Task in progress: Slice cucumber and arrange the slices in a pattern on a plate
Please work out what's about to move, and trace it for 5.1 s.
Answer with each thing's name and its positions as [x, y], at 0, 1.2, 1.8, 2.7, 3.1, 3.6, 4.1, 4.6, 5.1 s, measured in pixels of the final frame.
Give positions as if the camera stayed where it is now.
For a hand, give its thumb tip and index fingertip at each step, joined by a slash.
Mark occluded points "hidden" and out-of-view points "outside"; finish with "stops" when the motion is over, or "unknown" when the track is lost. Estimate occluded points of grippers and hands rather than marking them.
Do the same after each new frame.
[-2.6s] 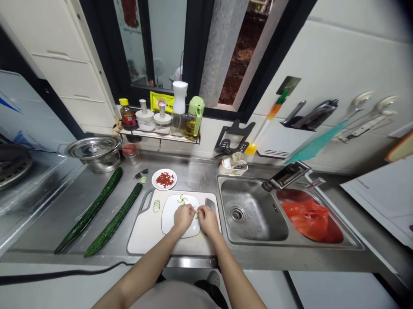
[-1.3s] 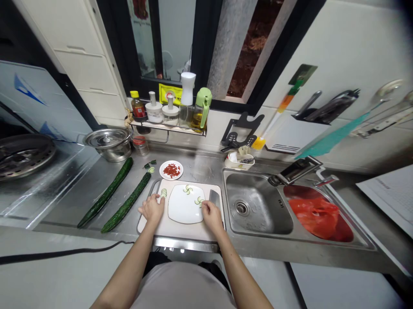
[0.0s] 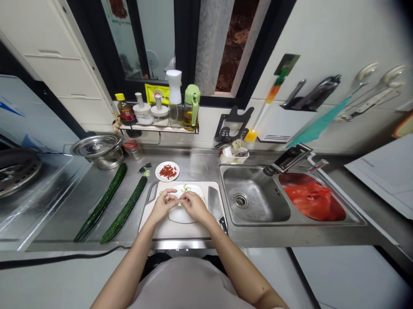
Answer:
thin cucumber slice: [179, 202] [183, 203] [185, 205] [184, 212] stops
left hand: [179, 200]/[177, 191] [183, 201]/[181, 191] [186, 202]/[185, 194] [183, 212]/[183, 208] stops
right hand: [181, 200]/[180, 201] [185, 203]/[184, 205] [188, 204]/[186, 208] [189, 213]/[188, 217] [187, 214]/[187, 216] [187, 217]/[187, 217] stops

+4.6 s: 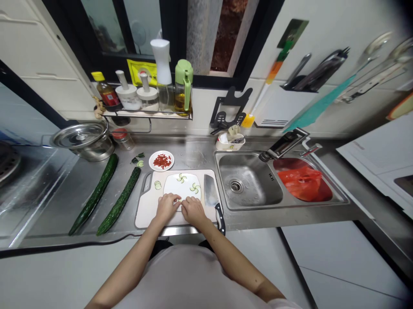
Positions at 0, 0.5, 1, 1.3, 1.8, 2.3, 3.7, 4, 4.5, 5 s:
thin cucumber slice: hidden hidden hidden hidden hidden hidden [156, 184] [161, 185] [174, 186] [176, 184]
left hand: [180, 201]/[181, 199] [178, 201]/[181, 199] [178, 202]/[181, 199] [178, 202]/[181, 199] [179, 201]/[181, 199] [175, 199]/[179, 196] [155, 187]/[155, 185] unknown
right hand: [183, 206]/[182, 204] [183, 207]/[181, 205] [182, 207]/[180, 205] [182, 207]/[180, 205] [183, 205]/[180, 203] [185, 203]/[181, 202] [189, 198]/[186, 201] [191, 194]/[188, 195] [178, 184]/[177, 184] [180, 183]/[179, 183]

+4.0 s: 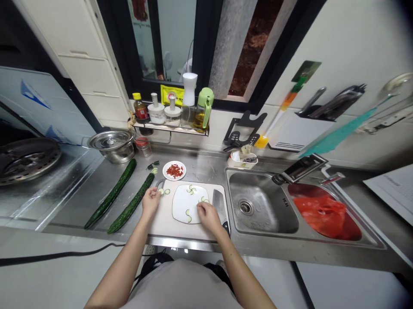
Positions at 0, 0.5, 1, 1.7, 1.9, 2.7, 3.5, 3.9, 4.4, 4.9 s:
thin cucumber slice: [172, 194] [185, 196] [188, 195] [188, 192] [188, 192] [190, 195] [190, 204] [188, 212] stops
right hand: [200, 207]/[196, 208] [189, 195]/[188, 194] [192, 193]/[191, 194] [191, 197]/[190, 199] [190, 197]/[191, 200] [193, 196]/[193, 198] [192, 203]/[193, 204] [191, 212]/[191, 213] stops

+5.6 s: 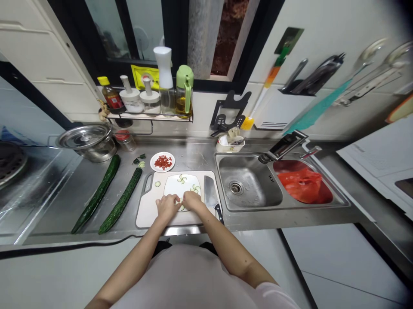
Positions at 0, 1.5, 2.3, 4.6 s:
right hand: [184, 203]/[184, 201] [189, 201]/[186, 200] [190, 197]/[188, 197] [199, 188]/[197, 187]

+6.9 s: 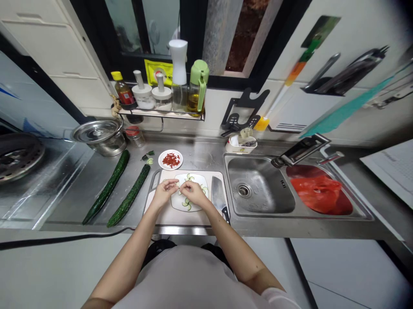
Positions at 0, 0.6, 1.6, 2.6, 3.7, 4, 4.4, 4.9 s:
left hand: [179, 187]/[178, 181] [176, 188]/[175, 184] [175, 186]/[176, 184] [175, 186]/[177, 184] [176, 186]/[178, 185] [176, 186]/[177, 184] [171, 184]/[172, 181] [164, 182]/[161, 180]
right hand: [182, 189]/[180, 191] [180, 190]/[179, 192] [179, 190]/[178, 189] [179, 191]/[178, 190] [180, 192]/[179, 192] [180, 189]/[179, 191] [184, 183]/[182, 184] [208, 186]/[206, 187]

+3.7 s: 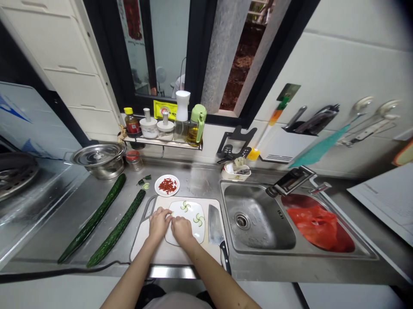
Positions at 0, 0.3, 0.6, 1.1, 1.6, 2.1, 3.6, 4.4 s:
thin cucumber slice: hidden hidden hidden [159, 209] [162, 205] [177, 210] [178, 212] [175, 215]
left hand: [170, 215]/[172, 213] [169, 215]/[171, 212] [165, 213]/[165, 209] [158, 210]/[155, 207] [163, 205]/[162, 204] [177, 210]/[175, 198] [180, 213]/[179, 203] [173, 212]/[171, 209]
right hand: [174, 222]/[173, 222] [174, 219]/[173, 220] [179, 211]/[176, 212] [204, 215]/[201, 216] [201, 218]/[198, 219] [180, 210]/[178, 211] [182, 213]/[181, 218] [177, 214]/[179, 215]

